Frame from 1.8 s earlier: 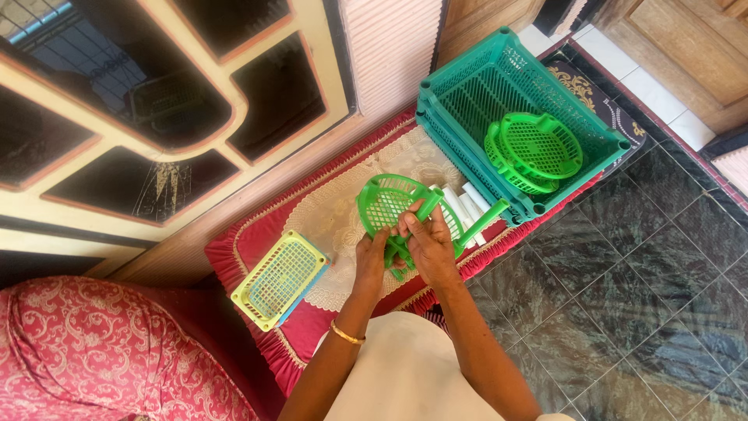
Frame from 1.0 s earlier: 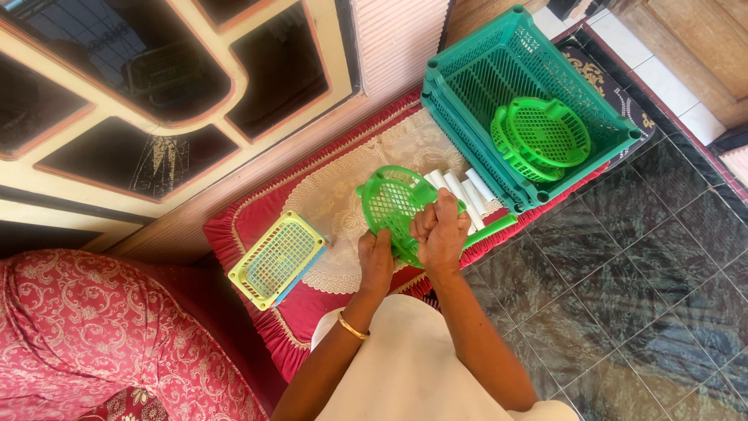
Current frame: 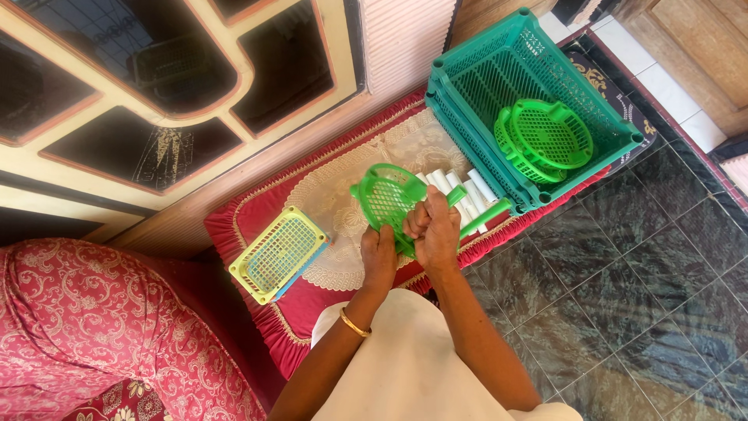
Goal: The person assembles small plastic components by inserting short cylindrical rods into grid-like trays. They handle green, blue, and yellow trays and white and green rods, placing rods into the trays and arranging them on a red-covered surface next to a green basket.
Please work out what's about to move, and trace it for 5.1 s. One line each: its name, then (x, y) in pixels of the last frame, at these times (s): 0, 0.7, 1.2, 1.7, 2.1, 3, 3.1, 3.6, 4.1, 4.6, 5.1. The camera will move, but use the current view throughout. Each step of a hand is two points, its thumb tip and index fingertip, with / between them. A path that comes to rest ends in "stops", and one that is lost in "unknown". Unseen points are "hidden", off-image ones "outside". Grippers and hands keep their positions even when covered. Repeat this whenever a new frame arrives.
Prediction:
round green mesh tray: (397, 208) (389, 202) (378, 195) (399, 215) (360, 215) (327, 241) (329, 242) (344, 227) (375, 201) (391, 211) (392, 212)
green plastic rod: (441, 207) (439, 206) (438, 203) (470, 202) (402, 201) (396, 232) (396, 233) hidden hidden hidden hidden
green plastic rod: (486, 216) (475, 205) (461, 186) (492, 222) (432, 202) (384, 215) (387, 218) (407, 211) (444, 216) (420, 211) (431, 216)
left hand: (387, 225)/(395, 234) (383, 222)/(386, 231) (377, 224)/(377, 228) (385, 229)/(388, 236) (351, 236)/(355, 241) (317, 272)/(327, 272) (318, 272)/(328, 274) (329, 253)/(340, 257) (315, 209)/(339, 208) (381, 219)/(374, 223) (384, 221)/(375, 228)
right hand: (433, 188)/(437, 220) (437, 191)/(430, 210) (436, 191)/(426, 214) (460, 187)/(453, 211) (399, 205)/(397, 204) (394, 238)/(399, 227) (396, 238)/(399, 229) (409, 230)/(405, 212) (434, 225)/(436, 213) (402, 219)/(412, 205) (426, 199)/(424, 230)

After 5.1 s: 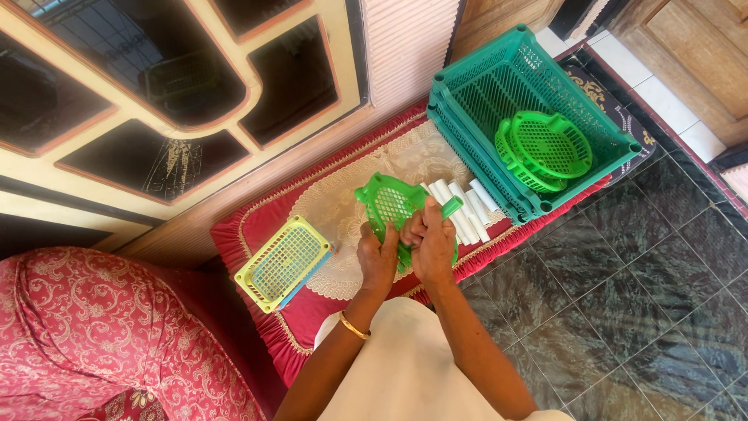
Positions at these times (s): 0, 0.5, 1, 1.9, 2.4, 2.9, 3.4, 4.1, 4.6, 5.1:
round green mesh tray: (400, 214) (396, 214) (407, 224) (386, 222) (374, 221) (389, 225) (407, 232) (384, 212) (393, 246) (352, 250)
green plastic rod: (437, 216) (443, 220) (446, 223) (408, 218) (409, 218) (415, 220) (432, 218) (421, 214) (459, 183) (405, 231)
left hand: (392, 223)/(383, 230) (392, 225)/(379, 228) (397, 232)/(389, 237) (371, 231)/(370, 238) (367, 228)/(359, 230) (377, 231)/(371, 233) (390, 236)/(388, 243) (378, 230)/(372, 230) (368, 249)/(367, 250) (342, 274)/(332, 265)
right hand: (432, 200)/(431, 230) (448, 199)/(440, 223) (442, 200)/(445, 233) (406, 220)/(402, 213) (399, 217)/(403, 209) (409, 222)/(406, 212) (424, 203)/(428, 222) (412, 211)/(413, 211) (443, 194)/(448, 182) (406, 242)/(414, 228)

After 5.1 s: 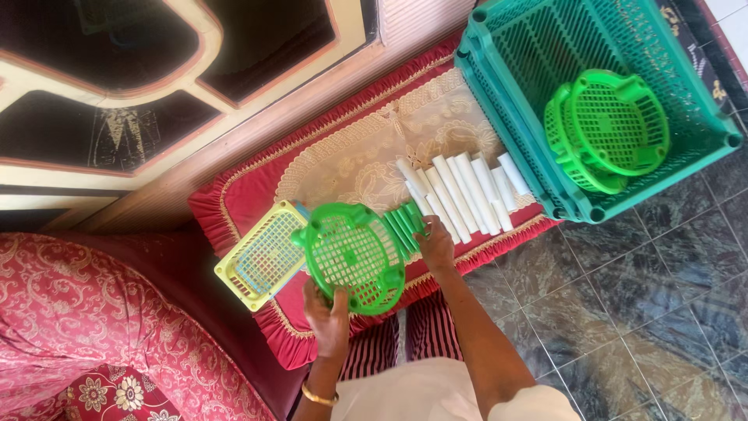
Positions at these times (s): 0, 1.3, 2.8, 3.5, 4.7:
round green mesh tray: (353, 257) (434, 199) (426, 233) (416, 230) (364, 277)
small green plastic foot: hidden hidden (441, 252) (435, 249) (416, 241)
small green plastic foot: hidden hidden (455, 179) (446, 181) (373, 225)
left hand: (340, 288)/(328, 274) (401, 235)/(397, 222) (419, 255)/(427, 248) (412, 254)/(418, 253) (359, 289)/(365, 289)
right hand: (416, 233)/(426, 218) (469, 258)/(497, 232) (451, 248)/(444, 255) (448, 247)/(444, 252) (406, 244)/(410, 236)

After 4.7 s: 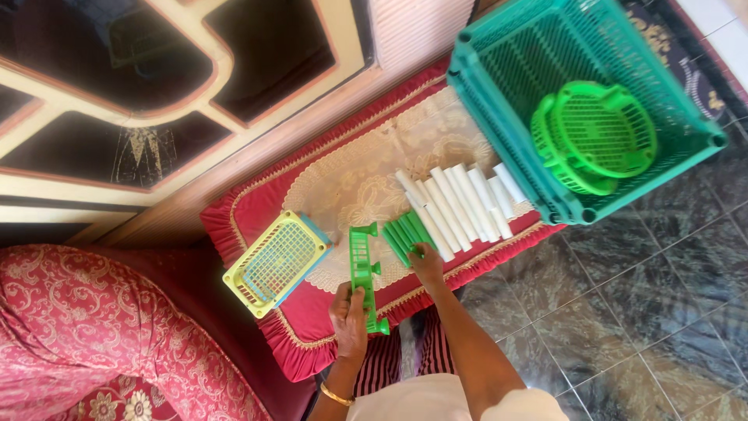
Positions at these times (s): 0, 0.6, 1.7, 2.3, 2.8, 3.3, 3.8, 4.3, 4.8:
round green mesh tray: (363, 278) (355, 279) (389, 297) (403, 349) (361, 380) (346, 378) (316, 330) (336, 317) (349, 307)
small green plastic foot: (417, 250) (391, 256) hidden hidden hidden hidden (384, 247) stops
small green plastic foot: (372, 229) (363, 233) (410, 251) (416, 344) (377, 372) (357, 378) (395, 357) (398, 287) (395, 258)
small green plastic foot: (375, 268) (365, 267) hidden hidden hidden (393, 315) (329, 269) (346, 260) (359, 257)
small green plastic foot: (382, 326) (373, 324) hidden hidden hidden hidden (343, 329) (362, 305) (368, 292)
left hand: (359, 290)/(365, 291) (353, 294)/(359, 294) (371, 315)/(393, 313) (390, 331)/(392, 347) (354, 344)/(356, 359) (336, 343)/(335, 359) (301, 308)/(307, 324) (319, 311)/(322, 328) (336, 310)/(339, 323)
right hand: (407, 253)/(411, 245) (387, 259)/(390, 250) (412, 266)/(402, 261) (421, 337)/(415, 342) (380, 369)/(382, 368) (354, 382)/(360, 374) (410, 354)/(406, 353) (389, 287)/(396, 281) (394, 266)/(398, 250)

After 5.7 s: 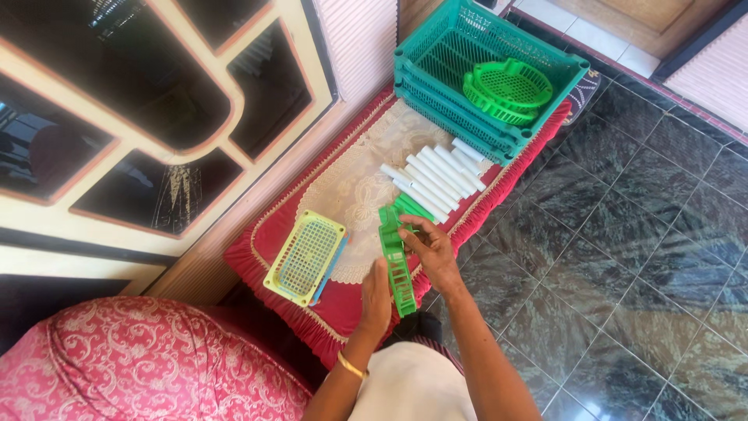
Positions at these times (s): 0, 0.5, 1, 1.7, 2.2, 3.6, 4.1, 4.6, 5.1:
round green mesh tray: (396, 262) (398, 265) (421, 278) (417, 272) (389, 265) (385, 269) (391, 268) (393, 288) (384, 274)
small green plastic foot: (408, 229) (409, 259) (423, 267) (421, 266) (432, 252) (410, 237) hidden hidden hidden
small green plastic foot: hidden hidden (439, 231) (427, 222) (382, 215) (384, 209) (405, 225) (405, 254) (399, 291)
left hand: (380, 261)/(398, 266) (392, 254)/(394, 269) (398, 254)/(405, 274) (396, 255)/(399, 272) (364, 252)/(372, 264) (387, 270)/(390, 278) (393, 284)/(396, 287) (380, 285)/(387, 293) (380, 265)/(389, 274)
right hand: (402, 233)/(399, 221) (414, 248)/(418, 266) (414, 262)/(420, 265) (416, 260)/(419, 263) (444, 240)/(440, 245) (408, 236)/(408, 231) (408, 223)/(406, 232) (405, 252)/(408, 243) (401, 259)/(401, 272)

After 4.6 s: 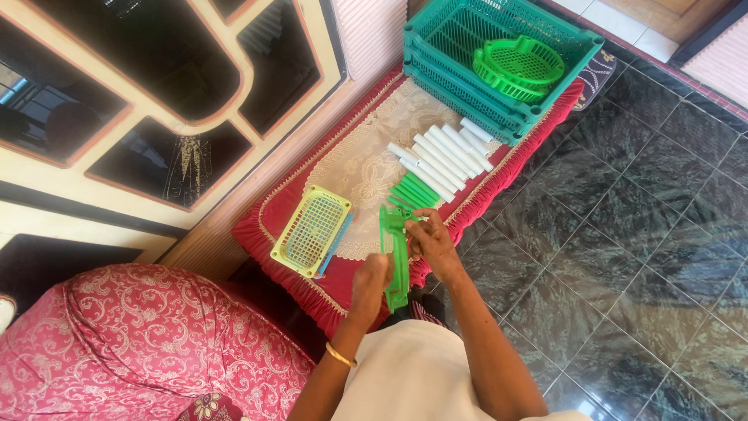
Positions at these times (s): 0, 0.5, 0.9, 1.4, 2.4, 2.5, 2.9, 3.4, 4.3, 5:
round green mesh tray: (395, 257) (387, 242) (412, 260) (380, 257) (382, 249) (381, 246) (383, 244) (400, 213) (487, 95) (501, 82)
small green plastic foot: (408, 219) (401, 250) (402, 249) (418, 231) (402, 211) (401, 209) (395, 206) stops
left hand: (383, 253)/(390, 262) (383, 233)/(392, 243) (383, 232)/(391, 251) (355, 235)/(366, 243) (372, 251)/(376, 264) (372, 247)/(375, 261) (381, 242)/(385, 253) (419, 238)/(407, 228) (458, 114)/(441, 101) (485, 114)/(482, 110)
right hand: (408, 224)/(412, 216) (404, 228)/(403, 242) (403, 233)/(407, 239) (433, 216)/(428, 225) (401, 231)/(405, 222) (401, 227)/(403, 218) (397, 222)/(406, 214) (432, 208)/(439, 196) (524, 122)/(519, 120) (518, 108)/(531, 111)

